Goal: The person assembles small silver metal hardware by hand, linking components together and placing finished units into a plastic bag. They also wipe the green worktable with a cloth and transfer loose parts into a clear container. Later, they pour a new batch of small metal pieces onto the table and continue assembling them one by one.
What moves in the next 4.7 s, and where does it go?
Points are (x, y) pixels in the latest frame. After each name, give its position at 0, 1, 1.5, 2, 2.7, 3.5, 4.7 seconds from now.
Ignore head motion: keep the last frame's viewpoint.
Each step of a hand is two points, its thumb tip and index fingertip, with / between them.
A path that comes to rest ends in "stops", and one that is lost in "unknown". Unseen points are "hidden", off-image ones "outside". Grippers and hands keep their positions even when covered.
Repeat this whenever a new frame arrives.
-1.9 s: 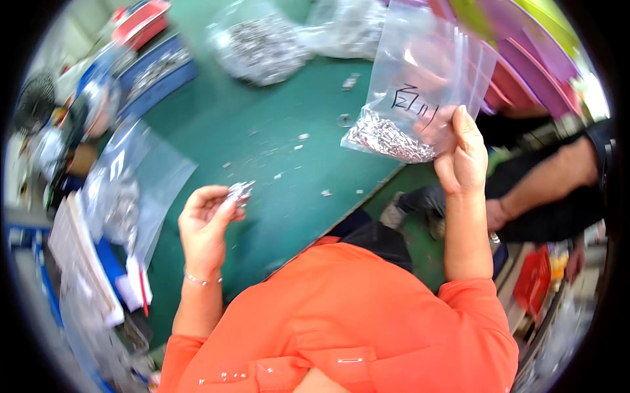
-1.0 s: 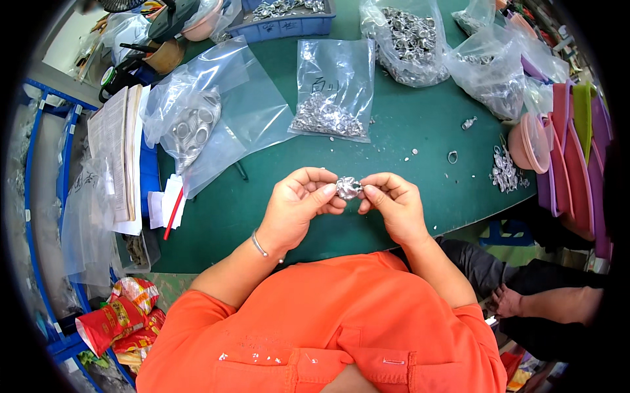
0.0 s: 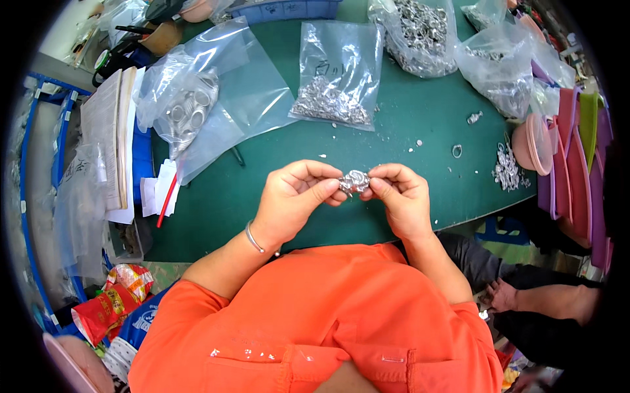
silver ornamental metal casting: (354, 182) (355, 179) (359, 168) (357, 173) (359, 180) (440, 117) hidden
medium cloudy bag of metal parts: (497, 65) (497, 65) (497, 65) (497, 65) (497, 65) (497, 65) (519, 72)
left hand: (334, 181)/(338, 172) (342, 189)/(342, 161) (334, 159)/(339, 144) (346, 185)/(348, 163) (347, 191)/(352, 172) (340, 191)/(343, 173) (322, 180)/(325, 175)
right hand: (374, 179)/(372, 173) (377, 184)/(378, 178) (380, 178)/(385, 173) (380, 181)/(388, 172) (378, 181)/(385, 169) (435, 131)/(448, 112) (545, 43)/(547, 47)

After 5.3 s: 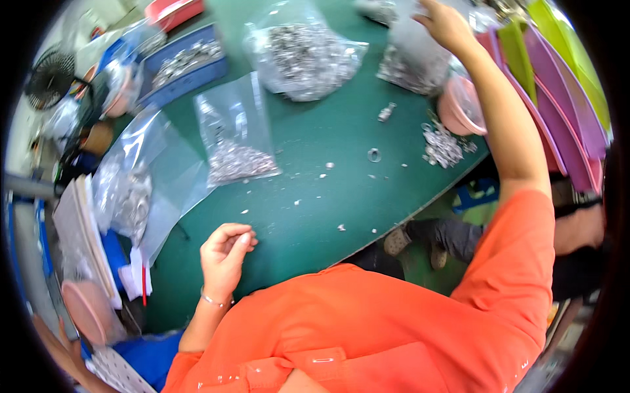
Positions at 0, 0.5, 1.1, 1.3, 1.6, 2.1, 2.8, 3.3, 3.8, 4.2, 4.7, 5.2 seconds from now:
small labeled clear bag of silver parts: (236, 134) (236, 134) (227, 104) (217, 80) (229, 95) (227, 104) stops
clear plastic container: (131, 319) (131, 319) (131, 319) (131, 319) (131, 319) (131, 319) hidden hidden hidden (126, 302) (143, 301) (221, 250)
olive-brown cloth: (125, 318) (125, 318) (125, 318) (125, 318) (125, 318) (125, 318) (125, 318) (125, 318) (125, 318) (125, 318) (146, 318) (221, 288)
small round silver piece: hidden hidden (154, 155) (154, 155) (154, 155) (155, 153) (135, 241) hidden hidden hidden hidden hidden
left hand: (248, 235)/(250, 230) (255, 237)/(257, 230) (245, 248)/(247, 240) (242, 251)/(243, 243) (235, 247)/(236, 241) (178, 153)/(174, 141) (134, 239)/(131, 230) (134, 285)/(131, 271) (158, 294)/(154, 290) (131, 319)/(139, 315) (157, 332)/(154, 329) (214, 286)/(193, 276)
right hand: (418, 18)/(424, 7) (282, 123)/(289, 101) (251, 69)/(246, 75) (248, 54)/(241, 57) (267, 112)/(268, 93) (290, 197)/(280, 198) (290, 211)/(282, 209) (305, 215)/(296, 213) (323, 201)/(314, 199) (302, 213)/(294, 211) (231, 271)/(218, 274) (228, 267)/(218, 262)

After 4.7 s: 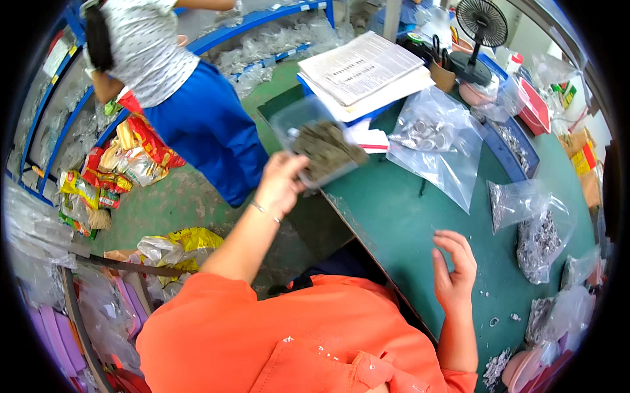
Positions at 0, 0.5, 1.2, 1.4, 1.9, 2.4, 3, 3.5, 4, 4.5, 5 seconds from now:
clear plastic container: (318, 140) (407, 224) (424, 224) (428, 227) (322, 197) (315, 194) (293, 235) (319, 244) (312, 243) (338, 251) (342, 256)
olive-brown cloth: (326, 149) (400, 239) (431, 218) (491, 228) (506, 316) stops
left hand: (305, 160)/(302, 155) (390, 229)/(382, 203) (404, 228)/(393, 205) (402, 227)/(394, 206) (289, 200)/(294, 184) (297, 202)/(296, 187) (277, 244)/(270, 226) (304, 257)/(294, 233) (295, 249)/(293, 238) (323, 239)/(315, 225) (323, 230)/(324, 228)
right hand: (439, 252)/(439, 241) (416, 241)/(417, 231) (444, 238)/(446, 222) (508, 239)/(504, 223) (515, 318)/(522, 309) (495, 328)/(496, 323) (513, 315)/(520, 310) (482, 284)/(484, 277) (510, 308)/(513, 306) (449, 325)/(454, 321) (510, 314)/(523, 307)

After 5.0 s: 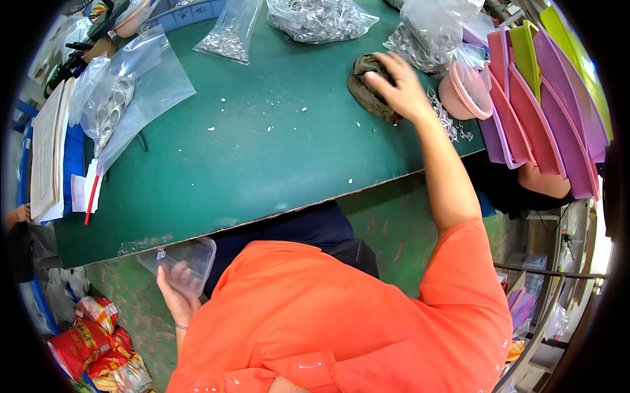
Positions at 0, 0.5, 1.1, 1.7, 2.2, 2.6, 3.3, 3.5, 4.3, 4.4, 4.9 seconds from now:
clear plastic container: (181, 264) (214, 244) (233, 242) (232, 244) (238, 244) (232, 243) (235, 243) (232, 242) (195, 256) (189, 257) (160, 291)
olive-brown cloth: (371, 87) (262, 127) (275, 154) (317, 55) (207, 133) (179, 157) (251, 102) (193, 201) (147, 182) (138, 218) (130, 298)
left hand: (157, 268)/(166, 258) (213, 251)/(197, 233) (217, 250)/(206, 227) (217, 247)/(202, 225) (215, 247)/(204, 226) (212, 258)/(195, 231) (218, 261)/(197, 233) (216, 263)/(196, 238) (183, 281)/(172, 267) (177, 281)/(169, 267) (143, 309)/(144, 294)
right hand: (371, 81)/(377, 60) (283, 136)/(265, 125) (280, 179)/(275, 155) (313, 65)/(318, 56) (232, 121)/(212, 120) (193, 156)/(175, 156) (262, 111)/(246, 101) (215, 208)/(188, 199) (164, 192)/(145, 188) (160, 226)/(141, 229) (146, 296)/(133, 299)

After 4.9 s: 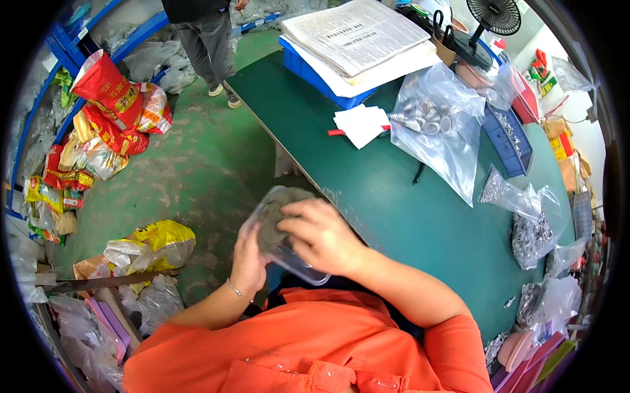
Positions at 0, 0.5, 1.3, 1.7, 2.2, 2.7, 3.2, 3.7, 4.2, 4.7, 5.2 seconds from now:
large clear bag of silver hardware: (534, 231) (534, 231) (534, 231) (534, 231) (534, 231) (534, 231) (534, 231) (534, 231) (540, 232) (539, 294) (484, 301)
clear plastic container: (287, 238) (265, 121) (276, 84) stops
olive-brown cloth: (279, 218) (260, 121) (279, 83) stops
ribbed silver metal piece: hidden (405, 121) (458, 104) (503, 224) (580, 291) hidden hidden hidden hidden hidden hidden
red pen: (340, 133) (340, 133) (340, 133) (372, 125) (349, 117) (354, 118) (356, 125) stops
left hand: (254, 224)/(264, 214) (210, 98)/(232, 106) (330, 151)/(333, 137) (350, 137)/(359, 127) (344, 117)/(347, 111) (344, 115)/(352, 104) (381, 205)/(390, 194) (381, 206)/(386, 203) (385, 208)/(391, 204) (498, 270)/(510, 221) (511, 281)/(512, 270)
right hand: (297, 239)/(287, 226) (463, 83)/(456, 75) (465, 106)/(460, 105) (495, 222)/(497, 215) (575, 293)/(580, 287) (508, 298)/(512, 297) (509, 229)/(513, 226) (508, 178)/(530, 169) (534, 246)/(529, 266) (577, 274)/(570, 304) (495, 324)/(504, 317)

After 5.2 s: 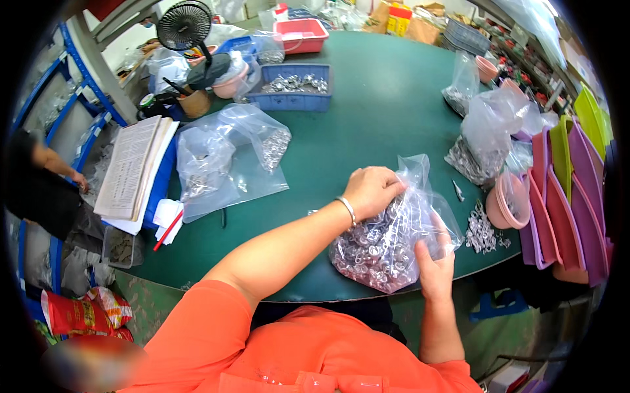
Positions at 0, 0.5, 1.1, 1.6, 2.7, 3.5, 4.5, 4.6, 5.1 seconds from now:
large clear bag of silver hardware: (386, 236) (364, 214) (317, 241) (332, 220) outside outside hidden hidden hidden
left hand: (401, 189)/(394, 179) (322, 75)/(346, 96) (371, 211)/(345, 133) (369, 178)/(360, 163) outside outside unknown
right hand: (417, 244)/(435, 218) (499, 128)/(471, 149) (363, 173)/(363, 145) (380, 186)/(374, 161) (197, 267)/(179, 270) (187, 273)/(179, 271) (184, 232)/(181, 240) stops

